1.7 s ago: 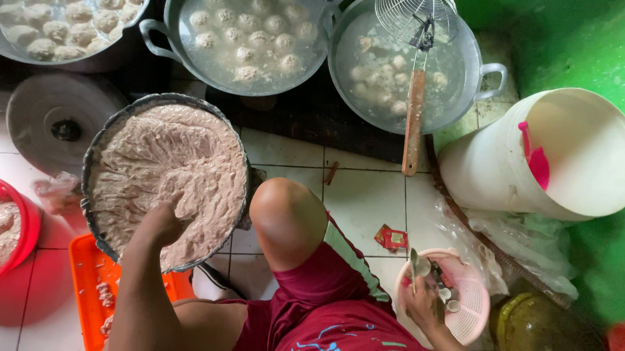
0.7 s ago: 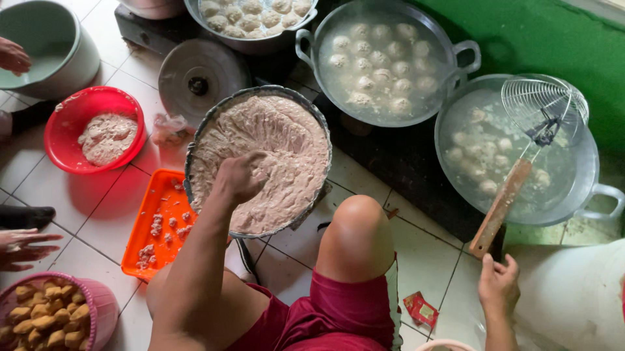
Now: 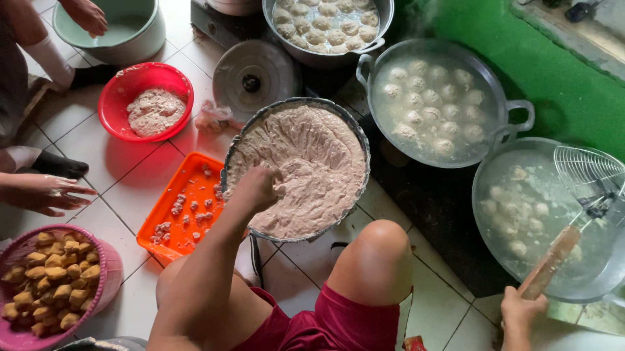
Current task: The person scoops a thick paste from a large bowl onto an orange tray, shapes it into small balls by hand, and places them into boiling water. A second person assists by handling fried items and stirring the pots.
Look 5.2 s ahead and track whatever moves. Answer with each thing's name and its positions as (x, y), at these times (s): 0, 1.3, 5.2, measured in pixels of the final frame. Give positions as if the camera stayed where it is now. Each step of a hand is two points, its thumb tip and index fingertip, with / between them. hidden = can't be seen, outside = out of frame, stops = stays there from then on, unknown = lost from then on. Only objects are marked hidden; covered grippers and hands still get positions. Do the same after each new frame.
wire skimmer with wooden handle: (578, 222) (356, 15) hidden
handful of minced meat bits: (162, 233) (162, 233) (114, 175)
left hand: (281, 190)/(278, 183) (293, 200)/(291, 174) (109, 188)/(129, 173)
right hand: (508, 280)/(532, 288) (361, 77)/(361, 61) unknown

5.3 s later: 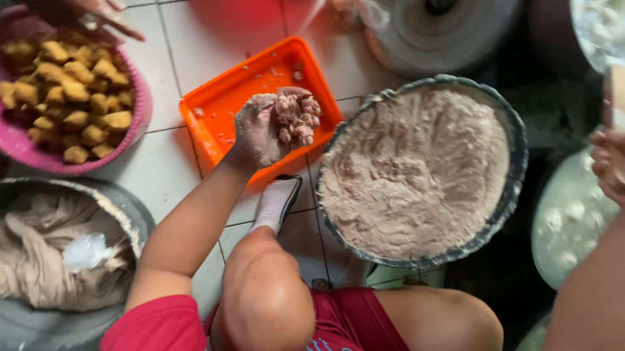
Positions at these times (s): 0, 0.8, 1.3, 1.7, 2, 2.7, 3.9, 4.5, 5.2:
wire skimmer with wooden handle: hidden outside outside outside outside (610, 140) outside (623, 126) (610, 153)
left hand: (272, 100)/(305, 97) (470, 327)/(459, 305) (469, 324)/(459, 300) (462, 325)/(454, 300) (455, 319)/(447, 296) (433, 302)/(431, 294) (446, 313)/(436, 293) (443, 341)/(450, 313) (436, 303)/(451, 294)

